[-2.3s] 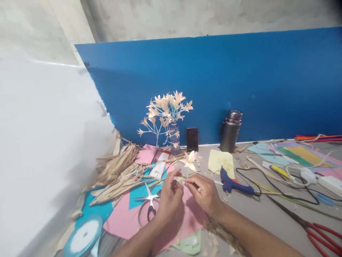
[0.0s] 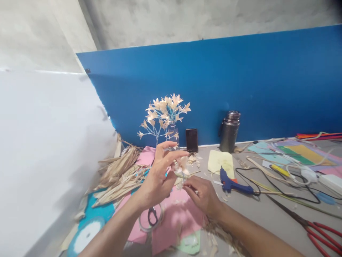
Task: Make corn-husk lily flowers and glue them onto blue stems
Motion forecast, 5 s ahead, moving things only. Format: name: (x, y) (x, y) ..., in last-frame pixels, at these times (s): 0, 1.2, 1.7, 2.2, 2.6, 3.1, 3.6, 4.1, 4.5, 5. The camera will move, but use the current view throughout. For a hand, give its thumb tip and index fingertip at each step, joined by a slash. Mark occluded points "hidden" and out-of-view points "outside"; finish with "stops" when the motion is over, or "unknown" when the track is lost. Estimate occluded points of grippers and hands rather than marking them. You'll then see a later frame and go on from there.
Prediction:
corn-husk lily on a blue stem: (183, 171) (183, 169) (170, 170) (156, 155) (165, 149) (178, 151) (207, 129) (205, 154) (206, 157) (206, 158)
left hand: (170, 169)/(187, 155) (177, 180)/(182, 185) (181, 180)/(182, 186) (170, 172)/(171, 178) (179, 179)/(179, 179) (182, 185)/(182, 188) (177, 182)/(180, 184) (178, 193)/(181, 195) (148, 191)/(153, 195) (139, 203)/(143, 205)
right hand: (185, 185)/(184, 190) (186, 184)/(184, 188) (184, 187)/(184, 193) (181, 194)/(180, 200) (181, 193)/(183, 199) (178, 196)/(182, 204) (197, 168)/(199, 171) (201, 190)/(206, 195) (201, 185)/(206, 191) (198, 177)/(204, 181)

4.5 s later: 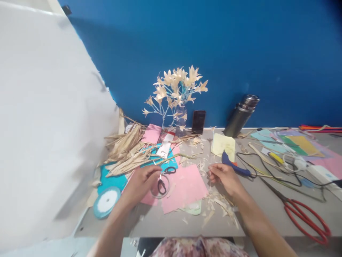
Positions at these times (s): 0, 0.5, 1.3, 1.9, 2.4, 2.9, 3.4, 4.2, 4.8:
thin wire piece: hidden hidden hidden hidden (194, 181) (194, 186) (194, 192) (199, 194) (200, 189)
left hand: (160, 171)/(163, 173) (152, 180)/(154, 180) (170, 179)/(172, 184) (179, 176)/(181, 179) (192, 181)/(195, 185) (195, 189)/(191, 193) (197, 194)/(194, 198) (202, 198)/(200, 197) (203, 192)/(201, 198)
right hand: (207, 167)/(209, 171) (203, 159)/(207, 162) (205, 160)/(205, 163) (204, 155)/(203, 157) (199, 180)/(197, 179) (197, 186)/(194, 184) (195, 190)/(193, 192) (202, 192)/(200, 196) (202, 188)/(202, 193)

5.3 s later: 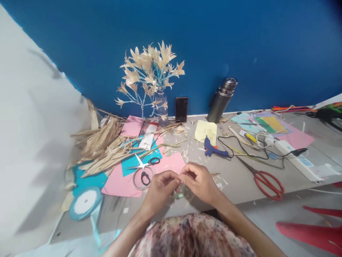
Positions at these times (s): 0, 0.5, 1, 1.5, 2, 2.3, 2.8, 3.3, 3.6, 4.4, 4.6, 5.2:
thin wire piece: (179, 177) (181, 178) (177, 182) (168, 186) (168, 172) (167, 167) (170, 154) (165, 152) (164, 150) (165, 154) (166, 159) (160, 162)
small corn-husk petal piece: hidden hidden hidden hidden hidden hidden hidden (184, 124) (179, 126) (170, 147) (166, 153) (163, 160)
left hand: (181, 180)/(181, 184) (182, 176)/(179, 181) (175, 180)/(172, 183) (168, 182)/(166, 185) (169, 170)/(166, 175) (168, 165)/(165, 169) (171, 153)/(168, 158) (165, 151)/(165, 159) (165, 148)/(163, 154) (166, 154)/(164, 158) (168, 159)/(168, 160) (160, 162)/(157, 166)
right hand: (181, 175)/(183, 180) (185, 174)/(184, 180) (180, 181)/(181, 187) (189, 175)/(190, 180) (215, 165)/(213, 169) (209, 158)/(208, 161) (189, 129)/(187, 130) (186, 124)/(185, 123) (181, 128)/(180, 127) (175, 150)/(172, 149) (167, 157)/(166, 155) (165, 168)/(167, 165)

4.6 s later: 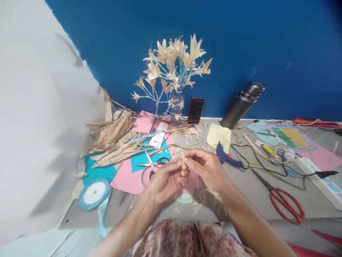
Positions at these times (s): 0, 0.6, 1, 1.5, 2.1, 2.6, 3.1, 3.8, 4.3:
thin wire piece: (182, 163) (177, 166) (181, 175) (181, 173) (185, 172) (188, 170) (186, 173) (188, 174) (190, 179)
small corn-husk petal piece: (183, 156) (180, 165) (184, 175) (185, 175) (187, 167) (188, 167) (189, 165) (193, 174) (196, 183)
left hand: (185, 164)/(184, 164) (179, 166)/(173, 170) (185, 174)/(179, 176) (185, 171)/(179, 173) (189, 175)/(183, 175) (192, 174)/(187, 173) (189, 175)/(183, 176) (187, 175)/(188, 180) (187, 180)/(193, 185)
right hand: (185, 161)/(183, 159) (183, 174)/(184, 170) (184, 184)/(184, 172) (188, 176)/(184, 170) (190, 167)/(189, 169) (189, 167)/(188, 168) (191, 168)/(188, 167) (191, 174)/(190, 173) (194, 180)/(192, 180)

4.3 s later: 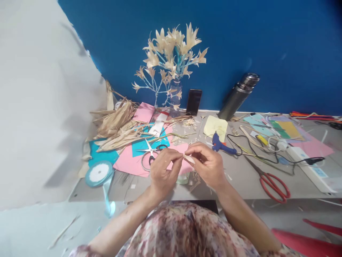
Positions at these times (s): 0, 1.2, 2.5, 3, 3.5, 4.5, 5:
thin wire piece: (183, 156) (182, 161) (182, 159) (179, 152) (193, 141) (211, 129) (217, 125)
small corn-husk petal piece: (189, 158) (187, 170) (192, 159) (184, 156) (194, 142) hidden hidden
blue hot glue gun: (221, 146) (221, 146) (221, 146) (221, 146) (221, 146) (230, 137) (228, 139)
left hand: (181, 157)/(185, 160) (186, 160)/(180, 162) (187, 163)/(183, 164) (186, 155)/(182, 158) (196, 139)/(190, 142) (212, 121)/(208, 122) (219, 119)/(214, 121)
right hand: (187, 157)/(185, 156) (192, 166)/(185, 169) (194, 161)/(194, 163) (188, 161)/(184, 157) (199, 153)/(196, 145) (231, 143)/(228, 136) (232, 145)/(229, 135)

